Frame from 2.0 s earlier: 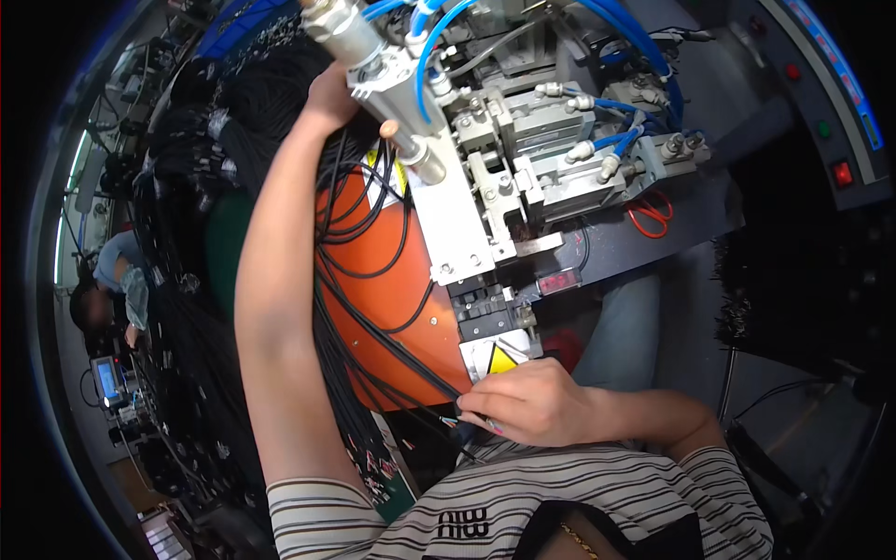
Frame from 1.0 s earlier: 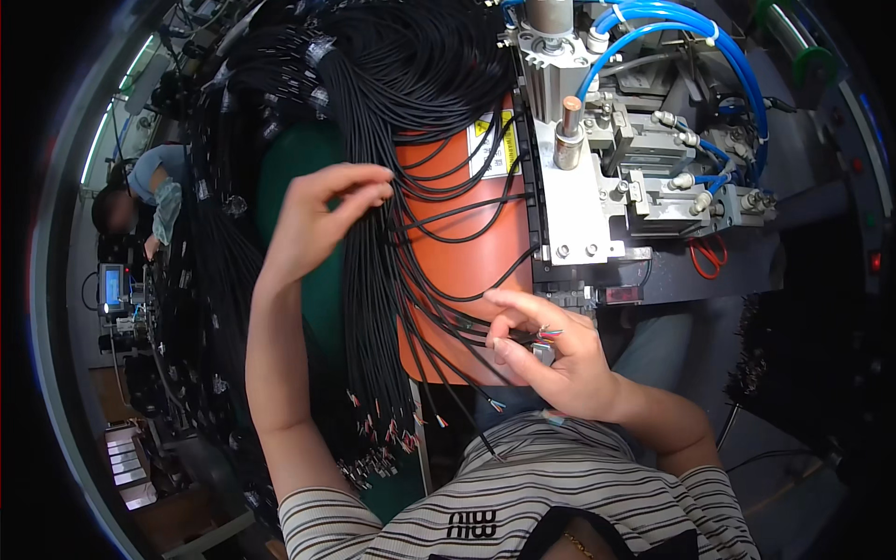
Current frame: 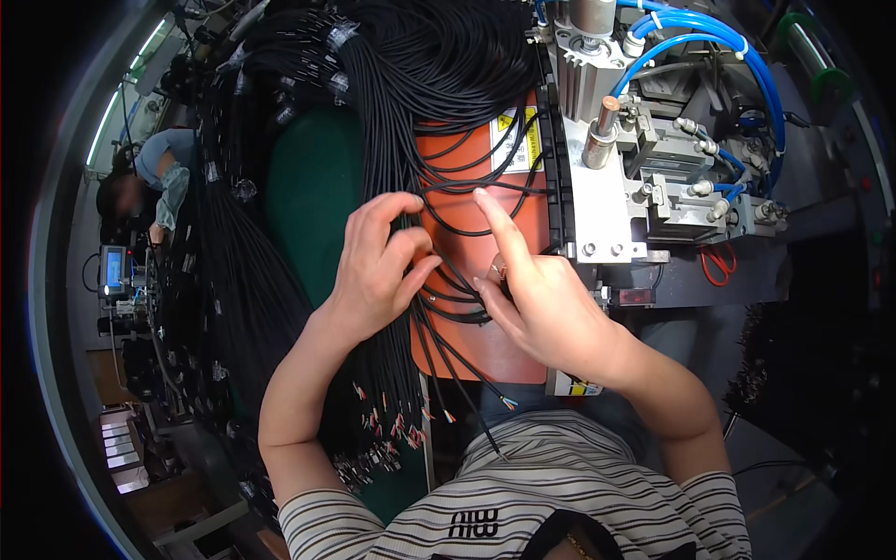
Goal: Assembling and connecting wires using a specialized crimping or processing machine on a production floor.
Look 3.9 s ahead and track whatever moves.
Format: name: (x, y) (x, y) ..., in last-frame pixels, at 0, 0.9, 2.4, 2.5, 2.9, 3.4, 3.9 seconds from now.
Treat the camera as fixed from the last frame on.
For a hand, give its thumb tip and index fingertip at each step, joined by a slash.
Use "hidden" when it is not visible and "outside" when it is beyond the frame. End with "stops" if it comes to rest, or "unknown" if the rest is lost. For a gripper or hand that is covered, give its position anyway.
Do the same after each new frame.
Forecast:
small bunch of black cables: (455, 297) (447, 298) (472, 275) (473, 274) (482, 269) (489, 272) (490, 276)
left hand: (429, 259)/(431, 237) (323, 88)/(329, 75) (563, 328)/(576, 309) (566, 329)/(578, 308) (573, 312)/(589, 293) (590, 315)/(595, 303) (588, 315)/(590, 305)
right hand: (486, 287)/(487, 194) (482, 291)/(488, 226) (603, 337)/(615, 280) (604, 329)/(606, 283) (615, 299)/(601, 288) (602, 323)/(602, 285) (612, 309)/(597, 293)

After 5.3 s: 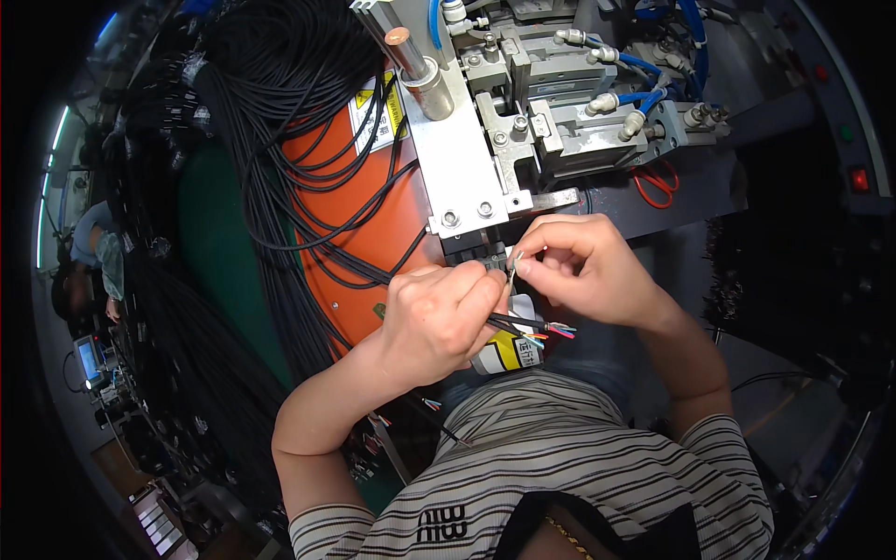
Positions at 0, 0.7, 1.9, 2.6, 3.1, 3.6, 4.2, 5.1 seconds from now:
small bunch of black cables: (372, 274) (373, 280) (374, 281) (337, 276) (328, 259) (381, 284) (343, 284) (361, 277)
left hand: (500, 294)/(499, 283) (473, 300)/(498, 251) (484, 295)/(501, 254) (430, 294)/(449, 255) (414, 249)/(426, 211) (368, 287)/(370, 265) (471, 308)/(479, 278) (503, 281)/(497, 276)
right hand: (521, 270)/(519, 264) (527, 263)/(532, 256) (534, 258)/(534, 253) (528, 254)/(529, 245) (535, 284)/(524, 246) (559, 288)/(550, 259) (519, 287)/(505, 266) (530, 281)/(513, 238)

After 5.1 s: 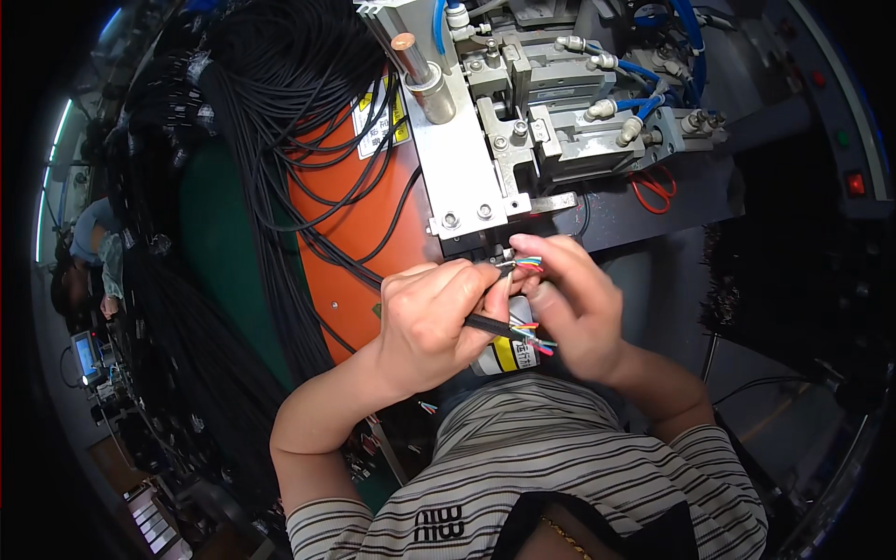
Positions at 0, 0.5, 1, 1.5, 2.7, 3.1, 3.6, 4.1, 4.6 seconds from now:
small bunch of black cables: (361, 276) (364, 271) (367, 272) (366, 273) (365, 285) (364, 285) (366, 285) (364, 284) (332, 285)
left hand: (501, 282)/(494, 277) (501, 285)/(495, 274) (501, 277)/(502, 269) (496, 286)/(501, 273) (464, 308)/(491, 260) (467, 310)/(491, 261) (484, 304)/(507, 258) (478, 307)/(504, 259) (426, 291)/(436, 259)
right hand: (527, 283)/(511, 240) (541, 264)/(507, 253) (524, 267)/(505, 251) (525, 266)/(510, 259) (526, 263)/(530, 259) (526, 260)/(527, 257) (525, 259)/(527, 253) (523, 254)/(526, 248) (533, 278)/(527, 257)

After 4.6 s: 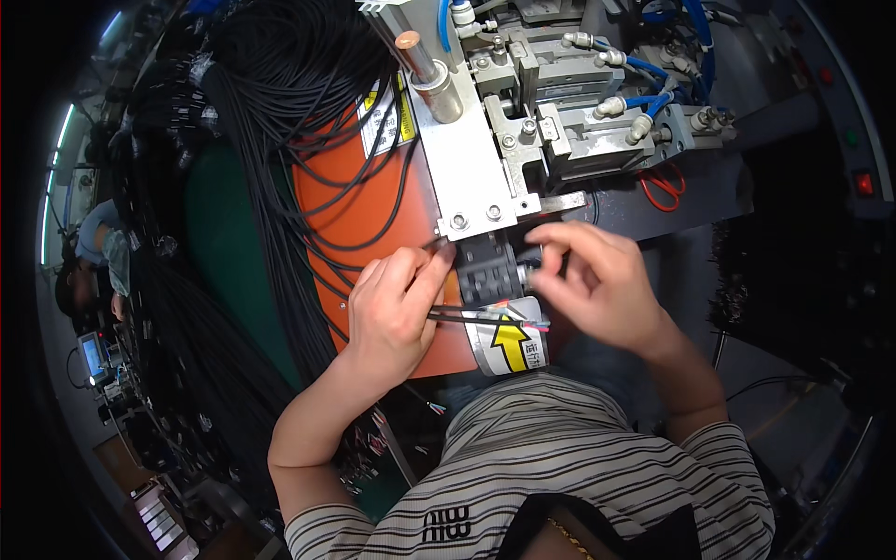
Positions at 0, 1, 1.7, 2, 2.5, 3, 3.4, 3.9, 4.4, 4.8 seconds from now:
small bunch of black cables: (339, 284) (379, 276) (383, 276) (384, 270) (384, 264) (385, 272) (377, 281) (378, 281) (374, 283) (341, 274)
left hand: (434, 290)/(443, 257) (504, 293)/(507, 277) (498, 296)/(499, 289) (500, 296)/(502, 292) (497, 301)/(498, 313) (500, 294)/(498, 304) (493, 293)/(507, 257) (482, 300)/(507, 254) (491, 296)/(511, 256) (432, 284)/(449, 250)
right hand: (542, 276)/(535, 254) (543, 266)/(543, 258) (536, 283)/(522, 244) (537, 267)/(510, 256) (534, 274)/(512, 269) (536, 266)/(520, 258) (536, 258)/(544, 258) (533, 262)/(538, 257) (531, 252)/(535, 248) (535, 264)/(537, 253)

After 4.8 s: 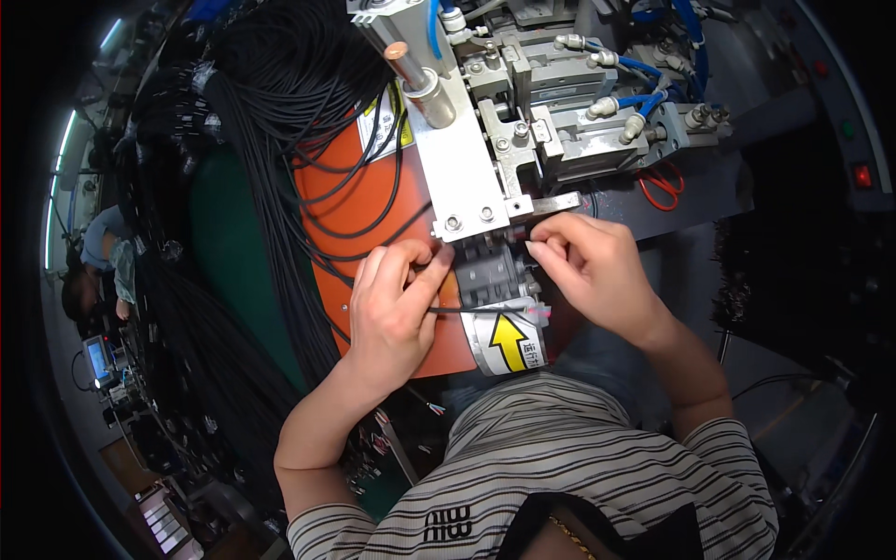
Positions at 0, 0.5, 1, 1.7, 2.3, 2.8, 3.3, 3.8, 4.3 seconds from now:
small bunch of black cables: (342, 277) (358, 289) (368, 286) (373, 287) (369, 297) (374, 304) (362, 291) (371, 293) (371, 293)
left hand: (431, 287)/(447, 253) (490, 306)/(497, 269) (503, 289)/(500, 285) (504, 296)/(510, 279) (478, 308)/(498, 256) (488, 311)/(515, 257) (469, 294)/(488, 264) (297, 281)/(239, 239) (285, 225)/(286, 188)
right hand: (532, 266)/(534, 255) (532, 274)/(511, 262) (517, 291)/(504, 241) (532, 267)/(514, 255) (529, 265)/(534, 259) (533, 261)/(537, 257) (529, 251)/(533, 249) (446, 351)/(448, 335) (292, 326)/(314, 281)

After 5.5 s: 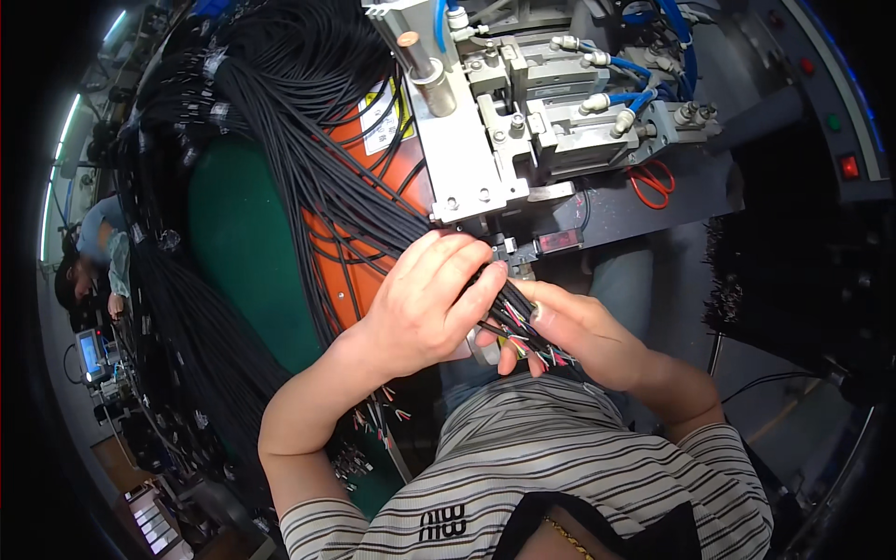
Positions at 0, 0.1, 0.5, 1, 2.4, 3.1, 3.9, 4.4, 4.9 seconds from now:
thick bunch of black cables: (378, 220) (382, 214) (377, 218) (386, 214) (397, 215) (401, 208) (388, 219) (378, 232) (385, 229)
left hand: (496, 315)/(500, 264) (489, 307)/(496, 258) (494, 284)/(495, 256) (501, 275)/(497, 260) (504, 275)/(494, 269) (493, 284)/(485, 278) (494, 286)/(499, 269) (477, 315)/(496, 263) (475, 309)/(501, 248)
right hand: (519, 312)/(482, 311) (536, 299)/(490, 296) (532, 248)/(509, 236) (541, 221)/(507, 240) (511, 267)/(502, 233) (518, 260)/(499, 247) (523, 268)/(520, 263) (522, 256)/(532, 254) (526, 253)/(531, 248)

